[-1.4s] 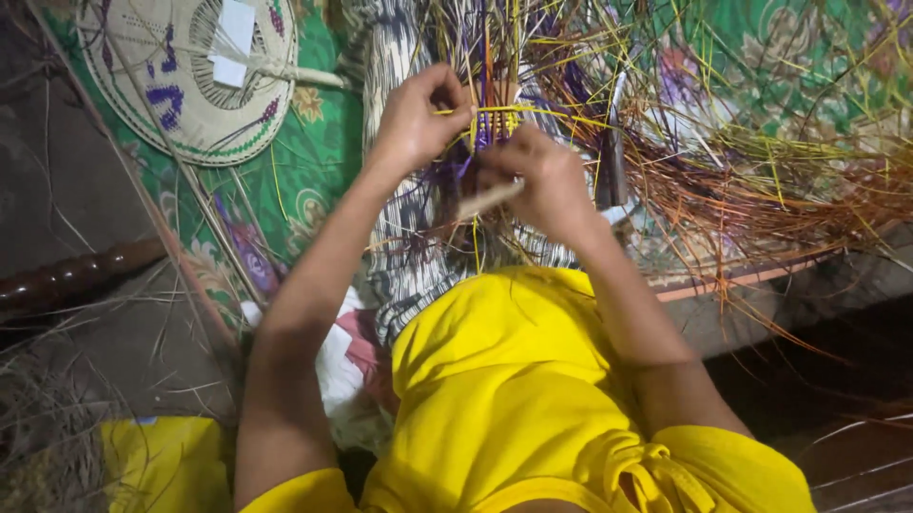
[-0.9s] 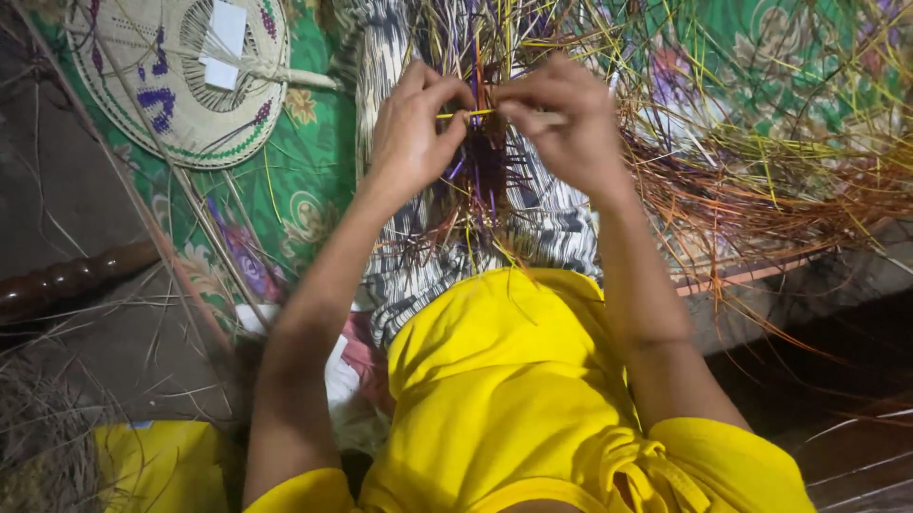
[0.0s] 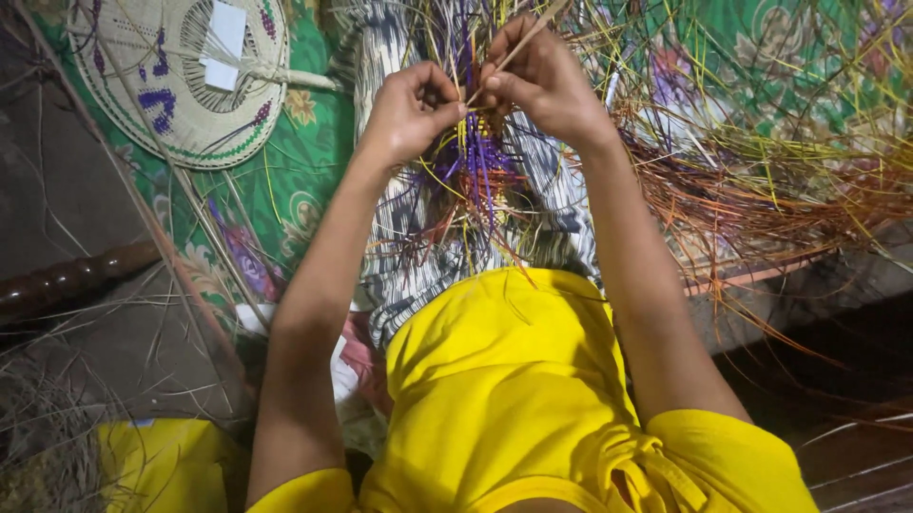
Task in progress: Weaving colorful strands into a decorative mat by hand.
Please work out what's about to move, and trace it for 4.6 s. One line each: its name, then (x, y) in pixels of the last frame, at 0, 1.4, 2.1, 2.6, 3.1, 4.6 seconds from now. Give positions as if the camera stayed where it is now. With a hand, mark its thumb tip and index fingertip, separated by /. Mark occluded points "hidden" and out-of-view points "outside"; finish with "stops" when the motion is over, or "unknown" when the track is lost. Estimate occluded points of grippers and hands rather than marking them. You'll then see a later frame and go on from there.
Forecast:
flat wooden weaving stick: (519, 47) (485, 17) (473, 26) (464, 31) (479, 33) (455, 21)
purple and yellow woven straw piece: (478, 140) (483, 132) (471, 127) (477, 133) (486, 123) (475, 130)
right hand: (488, 78)/(495, 54) (483, 89)/(478, 71) (468, 45)/(471, 34) (459, 49)/(463, 45) (475, 37)/(477, 33) (448, 54)/(455, 40)

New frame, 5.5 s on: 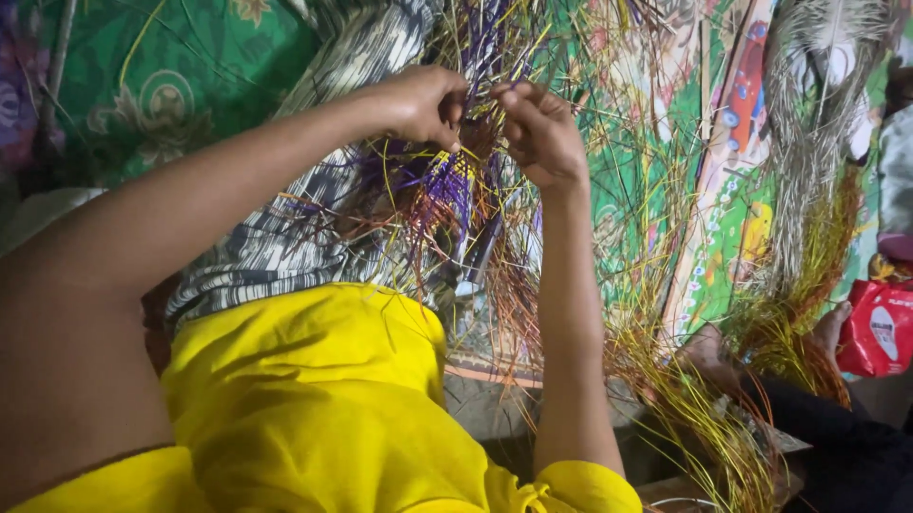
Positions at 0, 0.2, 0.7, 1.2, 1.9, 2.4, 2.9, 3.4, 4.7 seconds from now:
flat wooden weaving stick: (564, 77) (582, 75) hidden hidden (542, 117) (535, 126) (528, 134) (521, 142) hidden
right hand: (510, 94)/(502, 93) (560, 91)/(527, 92) (513, 154)/(512, 128) (529, 148)/(510, 134) (493, 139)/(493, 120) (555, 117)/(534, 90) (522, 121)/(530, 101) (474, 145)/(508, 125) (462, 150)/(471, 128)

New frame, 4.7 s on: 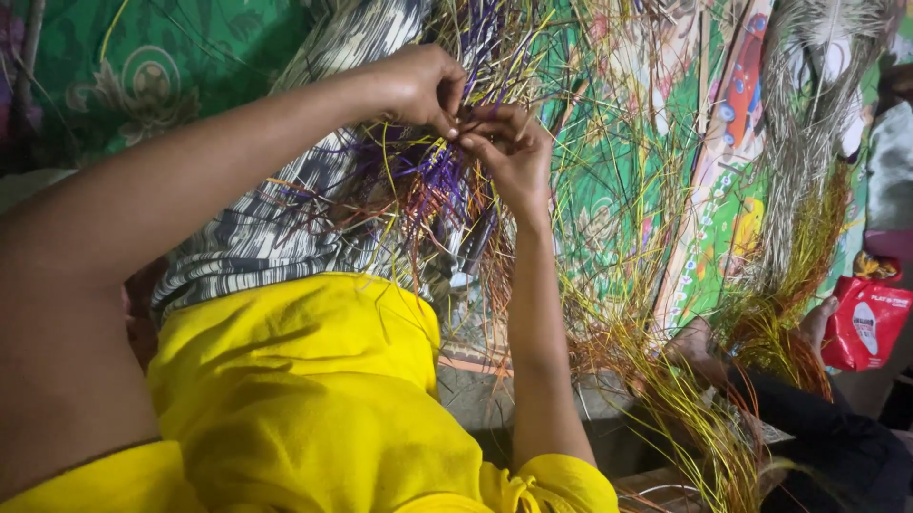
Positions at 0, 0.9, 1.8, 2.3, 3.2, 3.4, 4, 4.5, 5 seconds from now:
flat wooden weaving stick: hidden (460, 159) (367, 274) hidden hidden hidden hidden hidden (546, 123)
left hand: (447, 139)/(445, 119) (451, 135)/(443, 115) (446, 134)/(443, 118) (451, 133)/(442, 118) (449, 127)/(450, 103) (446, 134)/(454, 104) (456, 129)/(460, 115) (433, 105)/(446, 98) (443, 129)/(451, 105)
right hand: (467, 137)/(478, 115) (448, 162)/(456, 142) (405, 261)/(381, 250) (504, 173)/(504, 158) (474, 154)/(463, 138) (468, 152)/(462, 140) (473, 153)/(480, 143) (474, 144)/(480, 130) (487, 118)/(493, 96)

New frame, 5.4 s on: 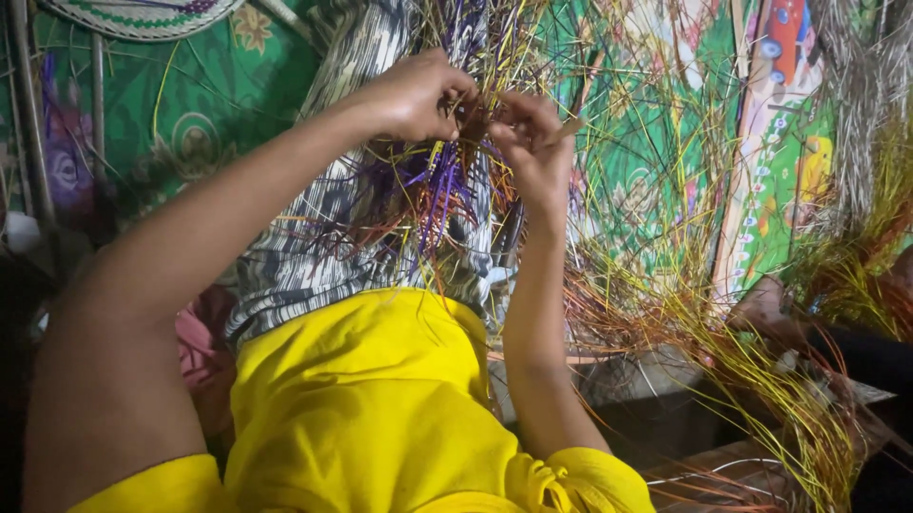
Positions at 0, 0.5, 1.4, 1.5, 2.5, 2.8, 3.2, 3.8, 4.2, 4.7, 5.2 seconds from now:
flat wooden weaving stick: (556, 135) (540, 159) (514, 145) (518, 158) (534, 128) (537, 125) (559, 130) (532, 123) (544, 118) (544, 116) (538, 124)
left hand: (444, 133)/(463, 107) (443, 137)/(461, 110) (449, 134)/(452, 122) (454, 133)/(457, 128) (452, 131)/(458, 126) (454, 134)/(463, 128) (450, 138)/(463, 128) (458, 131)/(469, 119) stops
right hand: (491, 125)/(500, 97) (482, 140)/(482, 128) (468, 129)/(470, 119) (467, 141)/(470, 130) (520, 121)/(514, 122) (510, 124)/(511, 122) (547, 125)/(553, 124) (500, 128)/(512, 120) (512, 121)/(528, 114) (504, 125)/(523, 113) (505, 122)/(520, 115)

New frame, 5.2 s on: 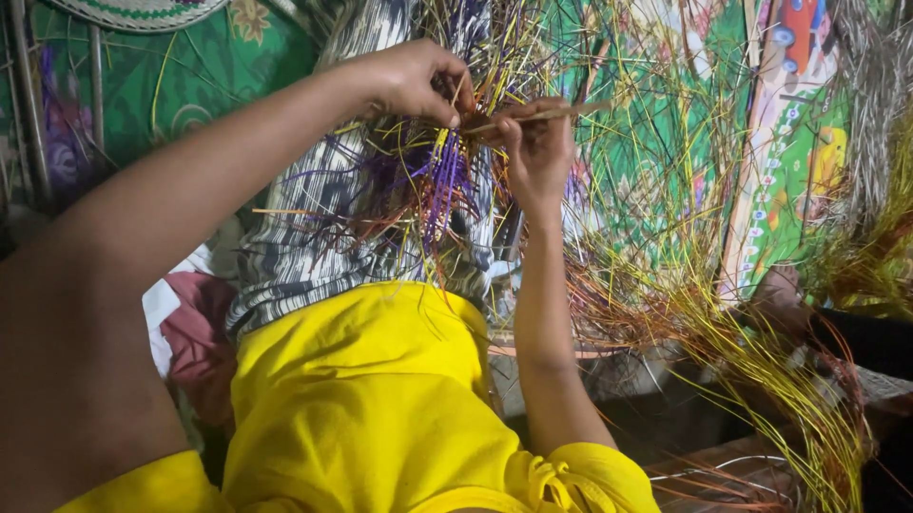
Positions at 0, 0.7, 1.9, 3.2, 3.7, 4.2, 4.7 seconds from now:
flat wooden weaving stick: (539, 117) (514, 61) (497, 55) (499, 71) (527, 83) (537, 96) (524, 94)
left hand: (449, 126)/(464, 113) (448, 143)/(455, 97) (441, 144)/(448, 97) (439, 151)/(447, 95) (455, 131)/(451, 109) (448, 136)/(451, 103) (449, 135)/(451, 103)
right hand: (505, 115)/(521, 108) (485, 94)/(496, 80) (475, 100)/(478, 87) (480, 97)/(486, 96) (490, 110)/(498, 100) (531, 97)/(520, 95) (489, 106)/(480, 94)

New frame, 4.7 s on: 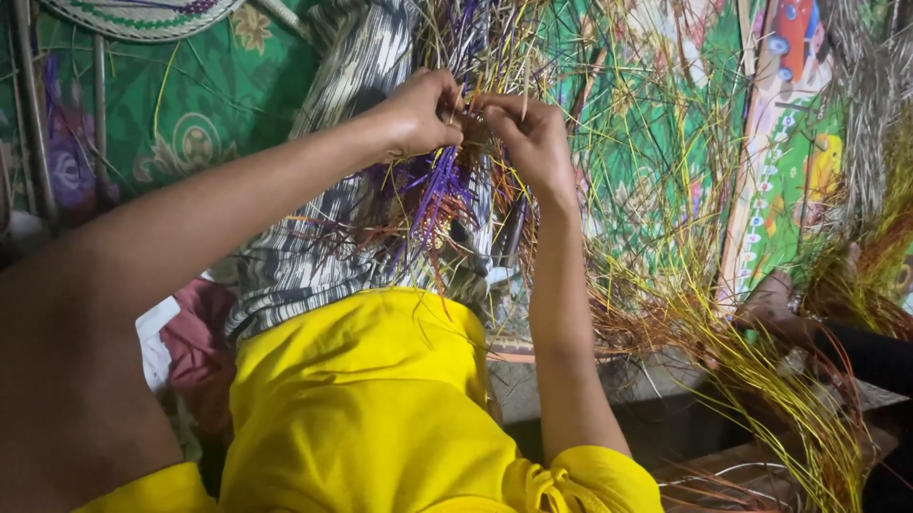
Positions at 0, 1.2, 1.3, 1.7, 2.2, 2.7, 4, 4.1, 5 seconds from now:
flat wooden weaving stick: (525, 103) (467, 122) (470, 117) (497, 98) (487, 98) (484, 121) (461, 146) (469, 135) (483, 119)
right hand: (490, 114)/(482, 102) (494, 126)/(470, 121) (479, 127)/(467, 117) (478, 129)/(470, 125) (480, 132)/(473, 127) (472, 134)/(464, 128) (485, 130)/(465, 129) (496, 127)/(470, 129) (479, 122)/(469, 120)

